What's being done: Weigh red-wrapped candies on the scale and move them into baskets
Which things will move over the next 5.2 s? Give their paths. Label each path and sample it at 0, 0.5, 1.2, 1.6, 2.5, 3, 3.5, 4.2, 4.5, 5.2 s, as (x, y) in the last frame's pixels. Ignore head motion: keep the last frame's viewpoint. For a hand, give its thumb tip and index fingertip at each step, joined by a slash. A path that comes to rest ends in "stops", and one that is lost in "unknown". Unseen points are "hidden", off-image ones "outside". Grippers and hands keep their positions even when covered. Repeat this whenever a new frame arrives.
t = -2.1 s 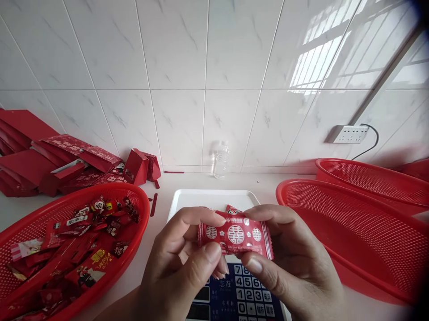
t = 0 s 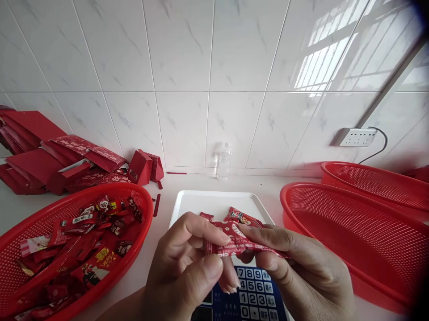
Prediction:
red candy packet with white round emblems: (240, 240) (244, 237) (241, 234) (242, 235) (241, 235) (241, 234) (239, 231) (242, 244) (229, 254) (227, 234)
left hand: (215, 258)/(225, 246) (223, 255)/(230, 241) (217, 251)/(221, 228) (218, 251)/(220, 227) (219, 252)/(219, 225) (220, 252)/(220, 226) (238, 249)/(228, 210) (254, 266)/(246, 258) (260, 273)/(232, 279) (237, 240)/(236, 257)
right hand: (255, 256)/(247, 230) (252, 251)/(248, 227) (252, 250)/(249, 226) (250, 251)/(249, 228) (251, 249)/(249, 224) (263, 242)/(258, 215) (253, 241)/(259, 209) (244, 253)/(241, 277) (238, 269)/(221, 275) (237, 242)/(225, 259)

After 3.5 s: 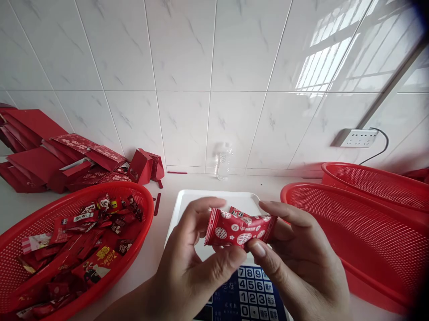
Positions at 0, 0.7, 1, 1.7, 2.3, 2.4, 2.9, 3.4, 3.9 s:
red candy packet with white round emblems: (239, 229) (243, 242) (230, 252) (228, 233) (228, 220) (230, 223) (232, 233) (232, 229) (237, 238)
left hand: (238, 248)/(229, 208) (254, 264)/(247, 257) (261, 270)/(232, 277) (238, 238)/(236, 255) (230, 230)/(230, 247) (231, 234)/(231, 252) (241, 251)/(231, 270) (230, 240)/(235, 257) (238, 258)/(233, 285)
right hand: (253, 239)/(260, 208) (244, 252)/(241, 275) (239, 267)/(221, 273) (237, 240)/(225, 257) (232, 233)/(227, 217) (233, 236)/(228, 221) (248, 242)/(235, 247) (245, 241)/(235, 235) (244, 259)/(250, 278)

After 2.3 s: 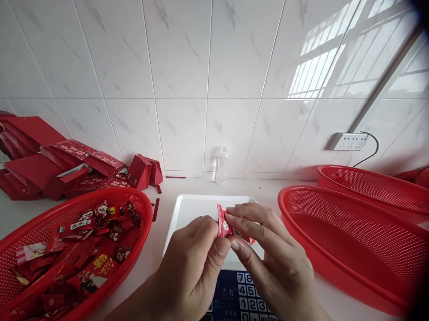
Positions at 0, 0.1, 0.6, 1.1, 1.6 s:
red candy packet with white round emblems: (226, 225) (228, 227) (231, 237) (230, 233) (235, 242)
left hand: (228, 234)/(229, 252) (229, 238)/(229, 257) (240, 255)/(230, 274) (228, 245)/(233, 261) (237, 262)/(232, 289)
right hand: (230, 237)/(224, 221) (231, 240)/(226, 225) (245, 246)/(233, 251) (242, 245)/(233, 239) (241, 262)/(248, 282)

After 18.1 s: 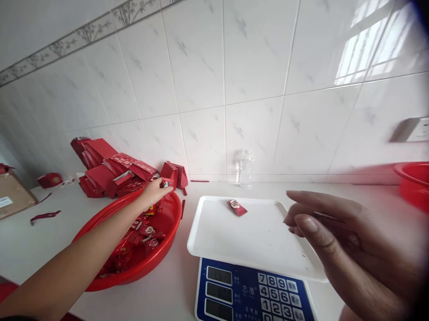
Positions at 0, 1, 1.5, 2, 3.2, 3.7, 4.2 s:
dark red and black wrapped candy: (165, 184) (250, 242) stops
red candy with lettering and striped edge: hidden hidden hidden (183, 204) (243, 230) stops
small dark red wrapped candy: hidden hidden hidden hidden hidden (158, 222) (168, 193)
left hand: (173, 188)/(173, 185) (196, 196)/(197, 192) unknown

